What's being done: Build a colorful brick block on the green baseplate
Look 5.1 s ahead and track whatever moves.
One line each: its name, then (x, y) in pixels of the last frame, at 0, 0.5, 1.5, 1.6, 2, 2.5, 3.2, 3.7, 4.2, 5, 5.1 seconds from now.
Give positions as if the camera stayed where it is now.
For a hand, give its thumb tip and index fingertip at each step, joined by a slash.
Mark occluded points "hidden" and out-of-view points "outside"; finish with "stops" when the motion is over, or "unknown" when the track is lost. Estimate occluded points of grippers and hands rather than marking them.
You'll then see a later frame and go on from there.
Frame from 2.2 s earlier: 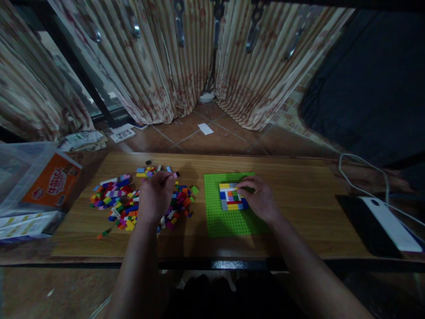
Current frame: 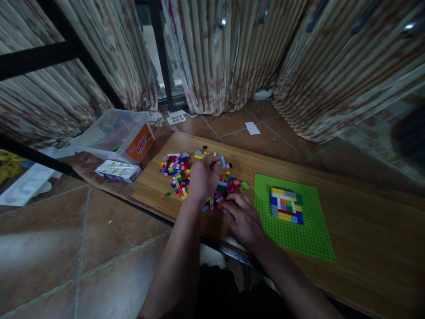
small yellow brick: (233, 203) (228, 201) (306, 196) (303, 198) (298, 201) (295, 200) (291, 198) (291, 199) (292, 199) (293, 198) hidden
left hand: (218, 164)/(222, 167) (219, 164)/(224, 167) (284, 199)/(290, 192) (288, 202)/(295, 192) (296, 203)/(299, 205) (292, 200)/(288, 202) (291, 199)/(287, 202) (291, 199)/(287, 203) (289, 199)/(286, 204) (265, 173)/(267, 175) (256, 168)/(258, 170)
right hand: (225, 208)/(219, 207) (232, 203)/(226, 203) (312, 191)/(308, 197) (309, 192)/(305, 198) (304, 193)/(301, 200) (310, 193)/(303, 196) (297, 197)/(296, 195) (296, 200)/(295, 196) (295, 200)/(294, 196) (312, 192)/(305, 189) (302, 195)/(298, 185)

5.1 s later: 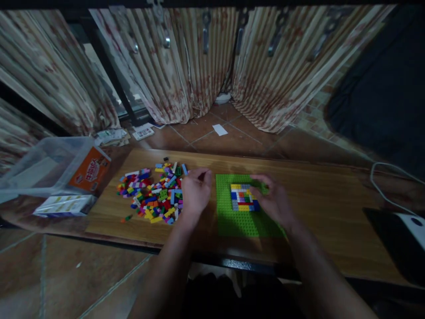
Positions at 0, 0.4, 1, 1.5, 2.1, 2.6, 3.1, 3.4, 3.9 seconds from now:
long light blue brick: (178, 191) (178, 191) (178, 191) hidden hidden (222, 191) (246, 190) (246, 192) (242, 191)
left hand: (209, 172)/(212, 174) (179, 171)/(182, 173) (174, 193)/(184, 189) (179, 189)/(183, 190) (179, 190)/(182, 190) (219, 194)/(222, 195) (239, 191)/(243, 196) (243, 194)/(245, 200) (238, 193)/(240, 190)
right hand: (252, 187)/(249, 179) (245, 192)/(238, 186) (246, 193)/(242, 186) (253, 187)/(248, 182) (258, 186)/(254, 181) (258, 185)/(252, 181) (254, 190)/(248, 186) stops

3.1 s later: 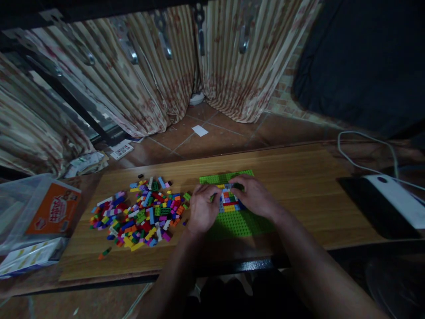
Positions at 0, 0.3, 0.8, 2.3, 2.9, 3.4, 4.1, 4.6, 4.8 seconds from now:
left hand: (218, 194)/(223, 198) (223, 196)/(226, 201) (219, 195)/(220, 192) (214, 193)/(217, 194) (193, 186)/(197, 185) (152, 187)/(154, 185) (154, 190)/(156, 189) (147, 192)/(150, 190) (148, 193)/(152, 191)
right hand: (233, 189)/(227, 185) (233, 188)/(228, 185) (231, 189)/(228, 185) (235, 184)/(231, 180) (239, 177)/(235, 177) (203, 205)/(199, 207) (188, 210)/(182, 205) (193, 204)/(184, 191) (193, 205)/(183, 197)

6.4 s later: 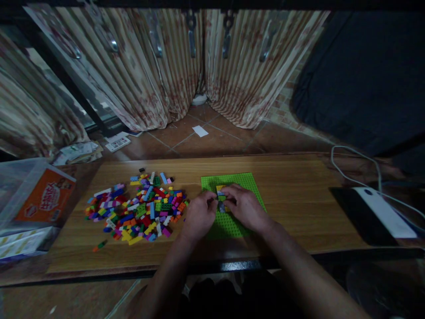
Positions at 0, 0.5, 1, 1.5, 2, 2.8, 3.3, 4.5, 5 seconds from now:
magenta brick: hidden hidden hidden hidden hidden hidden hidden (182, 213) (232, 187)
left hand: (215, 201)/(219, 200) (216, 201)/(219, 201) (217, 196)/(217, 196) (217, 195)/(216, 197) (211, 193)/(216, 202) (217, 197)/(220, 190) (212, 202)/(216, 192) (157, 186)/(161, 183) (210, 201)/(212, 195)
right hand: (227, 201)/(219, 197) (231, 190)/(228, 186) (225, 193)/(231, 181) (223, 193)/(228, 183) (235, 180)/(232, 178) (236, 192)/(231, 183) (233, 189)/(224, 181) (185, 216)/(176, 211) (235, 188)/(231, 188)

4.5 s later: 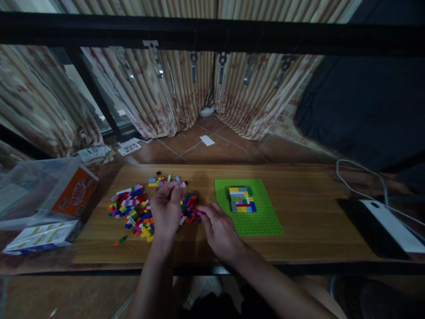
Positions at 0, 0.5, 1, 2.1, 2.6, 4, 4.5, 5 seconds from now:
magenta brick: (200, 213) (244, 192) (240, 201) (240, 200) (240, 200) hidden hidden (240, 199)
left hand: (180, 186)/(182, 184) (224, 204)/(226, 198) (232, 208)/(233, 199) (234, 210)/(233, 201) (235, 211)/(234, 202) (183, 205)/(188, 204) (187, 205)/(191, 207) (218, 200)/(222, 200)
right hand: (203, 216)/(194, 211) (247, 193)/(243, 193) (243, 197)/(240, 198) (242, 196)/(241, 191) (243, 197)/(241, 193) (221, 209)/(217, 209) (222, 209)/(217, 210) (255, 184)/(252, 184)

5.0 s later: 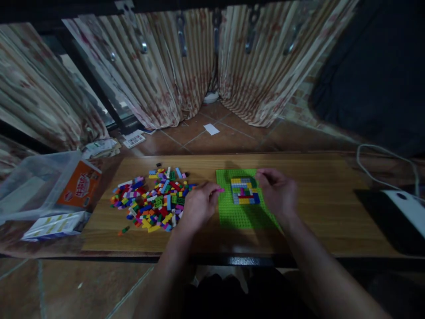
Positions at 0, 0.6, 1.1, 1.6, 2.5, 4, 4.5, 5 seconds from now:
magenta brick: (221, 191) (238, 194) stops
orange brick: hidden hidden (198, 203) (198, 203) hidden (199, 204) (201, 203) (247, 190)
left hand: (218, 192)/(222, 192) (235, 197)/(236, 197) (234, 195)/(235, 193) (232, 192)/(235, 193) (223, 187)/(229, 188) (155, 175)/(156, 177) (170, 175)/(169, 177) (219, 188)/(220, 186)
right hand: (258, 175)/(255, 175) (256, 177)/(251, 178) (244, 191)/(243, 193) (242, 191)/(242, 193) (252, 178)/(249, 184) (199, 208)/(197, 204) (203, 207)/(199, 203) (250, 194)/(245, 191)

